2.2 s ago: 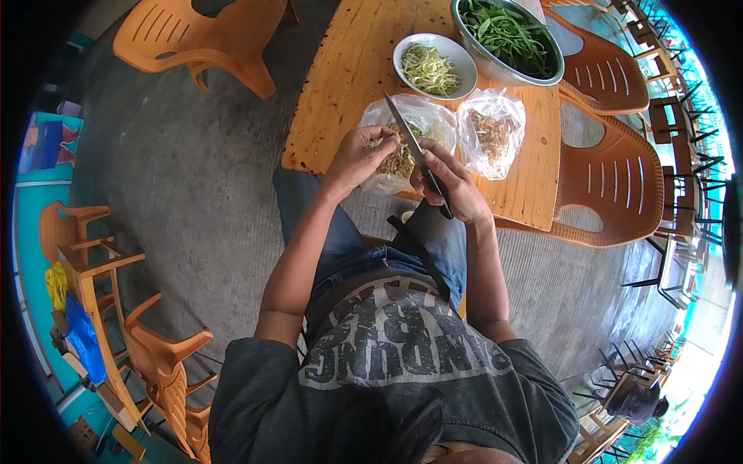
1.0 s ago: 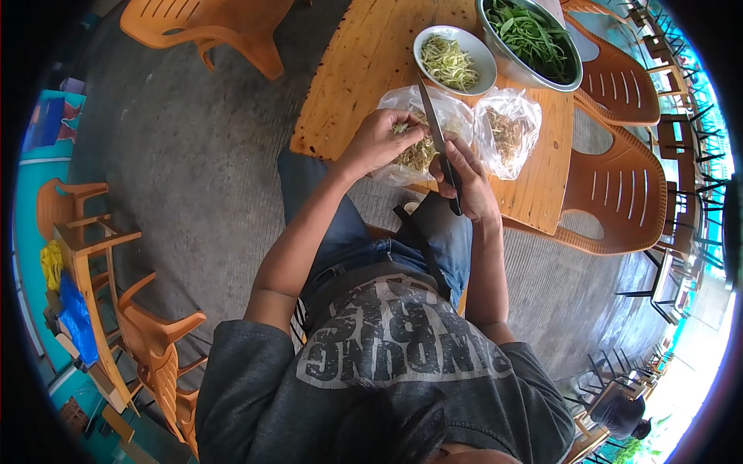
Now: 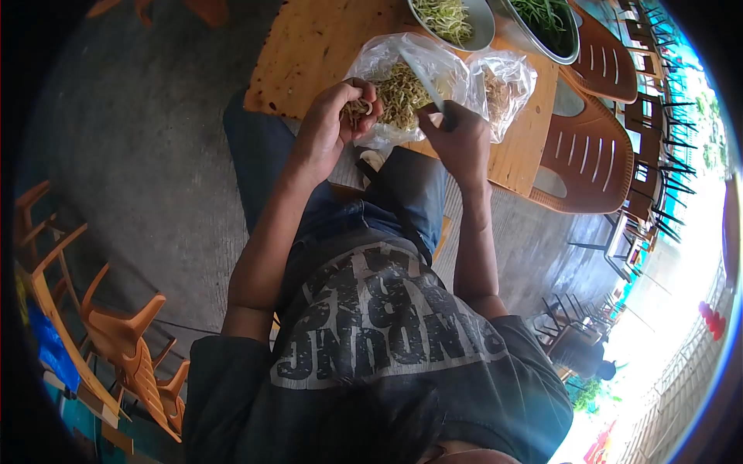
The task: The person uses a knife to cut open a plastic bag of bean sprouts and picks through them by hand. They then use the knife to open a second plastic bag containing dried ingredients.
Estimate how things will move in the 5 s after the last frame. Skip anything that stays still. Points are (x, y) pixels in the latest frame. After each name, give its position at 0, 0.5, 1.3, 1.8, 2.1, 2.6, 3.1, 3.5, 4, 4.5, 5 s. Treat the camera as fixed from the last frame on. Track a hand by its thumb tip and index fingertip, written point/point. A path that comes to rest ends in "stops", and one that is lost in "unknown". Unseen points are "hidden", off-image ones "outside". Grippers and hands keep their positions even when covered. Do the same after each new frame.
black-handled kitchen knife: (431, 90) (463, 89) (456, 105) (437, 122) (432, 119) (448, 109) (424, 81) (401, 76) (465, 90) (472, 96) (486, 101)
handful of bean sprouts: (356, 110) (361, 110) (384, 105) (384, 104) (380, 108) (378, 94) (353, 95) (364, 99) (379, 103) (394, 92) (405, 90)
left hand: (358, 87)/(368, 101) (389, 103)/(392, 109) (419, 101)/(419, 105) (415, 102)/(413, 110) (415, 108)/(412, 114) (398, 94)/(400, 99) (360, 77)/(357, 90) (363, 75)/(363, 83) (382, 75)/(380, 82) (398, 67)/(409, 72) (408, 65)/(416, 75)
right hand: (421, 117)/(438, 120) (429, 99)/(428, 101) (442, 110)/(426, 111) (453, 130)/(430, 108) (447, 127)/(425, 108) (454, 114)/(433, 105) (425, 109)/(439, 105) (403, 102)/(419, 92) (434, 105)/(436, 106) (441, 120)/(440, 115) (448, 116)/(448, 113)

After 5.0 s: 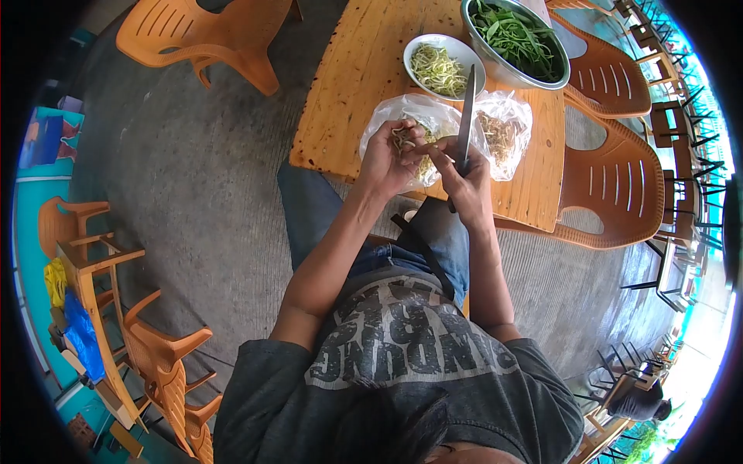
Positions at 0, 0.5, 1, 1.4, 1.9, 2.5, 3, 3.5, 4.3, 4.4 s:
black-handled kitchen knife: (464, 136) (480, 130) (475, 127) (474, 124) (501, 130) (513, 134) (512, 132) (512, 138) (445, 140) (438, 136)
handful of bean sprouts: (403, 140) (412, 145) (407, 148) (410, 140) (458, 126) (481, 132) (445, 57) hidden hidden hidden
left hand: (403, 120)/(408, 126) (408, 128)/(419, 134) (407, 127)/(419, 140) (439, 133)/(442, 136) (484, 124)/(484, 126) (504, 139)/(502, 140) (454, 38)/(455, 40) (461, 25)/(468, 30) (413, 154)/(412, 147) (411, 147)/(409, 143)
right hand: (434, 154)/(436, 153) (449, 145)/(445, 139) (452, 142)/(440, 135) (458, 137)/(446, 130) (514, 145)/(497, 127) (524, 151)/(509, 137) (509, 153)/(513, 152) (509, 150)/(511, 154) (446, 159)/(454, 142) (440, 157)/(448, 140)

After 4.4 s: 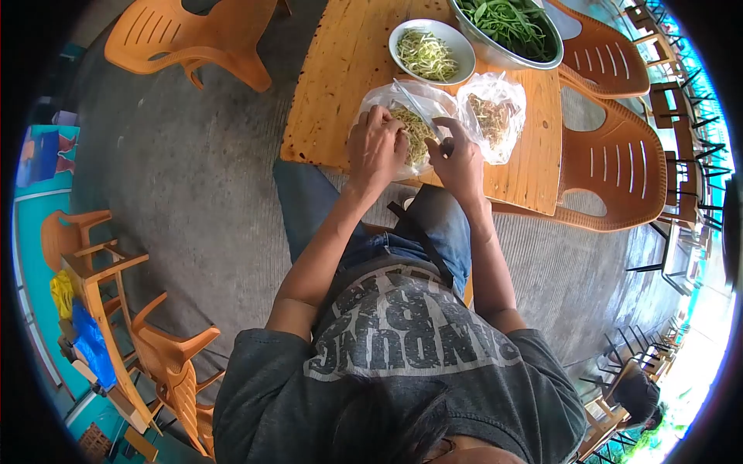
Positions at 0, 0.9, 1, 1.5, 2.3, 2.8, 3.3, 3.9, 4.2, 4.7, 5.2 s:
black-handled kitchen knife: (427, 122) (446, 125) (446, 125) (441, 124) (409, 142) (397, 141) (418, 109) (426, 113) (417, 109) (408, 115) (418, 114)
small bunch of bean sprouts: hidden (392, 126) (391, 126) (411, 130) (393, 134) (395, 149) (358, 148) (365, 146) (363, 145) (361, 143) (358, 142)
left hand: (401, 134)/(398, 131) (406, 127)/(403, 121) (406, 130)/(406, 124) (413, 131)/(413, 125) (398, 135)/(401, 136) (399, 151)/(402, 147) (355, 142)/(363, 142) (382, 145)/(380, 142) (366, 158)/(358, 146) (373, 146)/(371, 138) (369, 144)/(361, 140)
right hand: (430, 143)/(438, 125) (439, 135)/(446, 125) (436, 135)/(440, 124) (423, 138)/(428, 134) (420, 153)/(415, 128) (410, 160)/(408, 143) (426, 134)/(437, 131) (422, 138)/(432, 138) (430, 139)/(433, 122) (412, 137)/(420, 122) (421, 136)/(426, 127)

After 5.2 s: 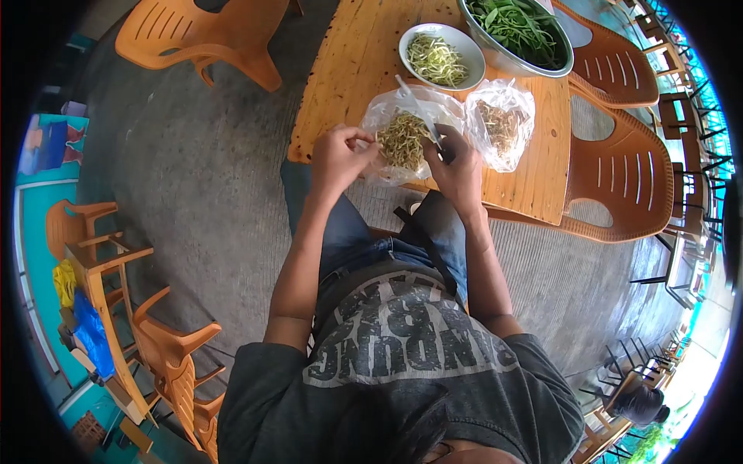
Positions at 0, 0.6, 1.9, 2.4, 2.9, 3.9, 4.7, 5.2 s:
black-handled kitchen knife: (426, 119) (417, 131) (425, 124) (429, 134) (424, 137) (424, 147) (370, 123) (434, 117)
small bunch of bean sprouts: (366, 145) (378, 143) (387, 141) (401, 134) (401, 132) (383, 171) (344, 167) (383, 135)
left hand: (376, 148)/(369, 144) (389, 143)/(387, 144) (398, 143)/(398, 148) (407, 133)/(405, 143) (407, 134)/(407, 130) (394, 172)/(393, 167) (340, 164)/(353, 163) (385, 138)/(389, 136)
right hand: (428, 141)/(434, 132) (411, 151)/(414, 143) (416, 147)/(419, 145) (423, 145)/(419, 138) (439, 139)/(421, 126) (419, 155)/(419, 146) (386, 137)/(393, 129) (413, 132)/(416, 138)

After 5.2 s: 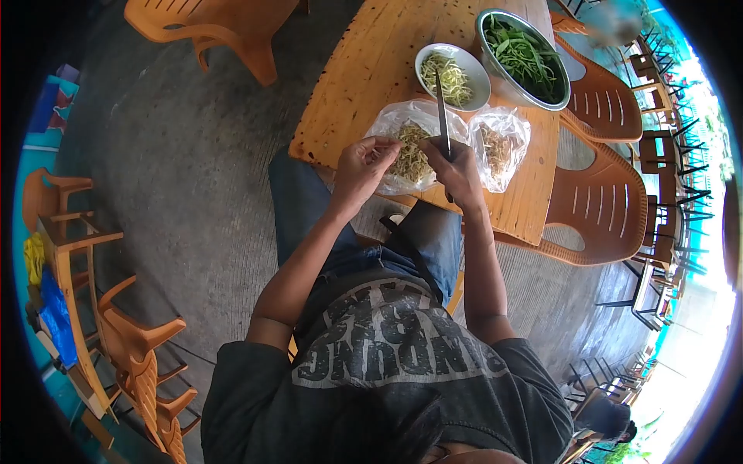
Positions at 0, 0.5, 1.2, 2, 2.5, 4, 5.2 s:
black-handled kitchen knife: (445, 133) (445, 134) (423, 153) (515, 140) (400, 143) (447, 156) (445, 140)
small bunch of bean sprouts: (394, 144) (415, 151) (408, 148) (358, 153) (364, 152) (425, 148) hidden
left hand: (397, 147)/(399, 145) (415, 154)/(414, 154) (412, 152)/(413, 152) (356, 144)/(366, 145) (361, 147)/(373, 152) (428, 149)/(432, 152) (408, 152)/(406, 145)
right hand: (424, 145)/(424, 151) (426, 147)/(425, 148) (436, 163)/(424, 150) (513, 150)/(516, 152) (409, 164)/(421, 161) (456, 167)/(443, 147) (443, 155)/(450, 144)

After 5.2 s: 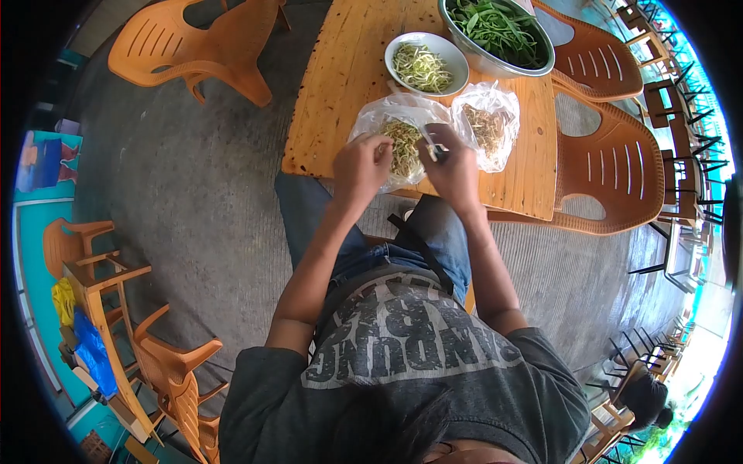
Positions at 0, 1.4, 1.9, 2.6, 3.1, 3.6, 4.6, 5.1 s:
black-handled kitchen knife: (421, 129) (443, 122) (411, 145) (398, 138) (393, 140) (421, 127) (425, 129) (431, 134)
small bunch of bean sprouts: hidden (385, 141) (388, 151) (334, 152) (354, 152) (385, 154) (382, 151) (375, 152)
left hand: (389, 148)/(387, 142) (389, 142)/(395, 146) (390, 146)/(394, 146) (327, 141)/(338, 146) (345, 152)/(353, 150) (373, 154)/(379, 157) (393, 149)/(395, 147) (386, 147)/(390, 148)
right hand: (423, 145)/(428, 133) (415, 138)/(416, 135) (408, 164)/(408, 153) (405, 160)/(413, 151) (397, 164)/(406, 154) (402, 155)/(402, 151) (406, 148)/(405, 154) (421, 141)/(409, 138)

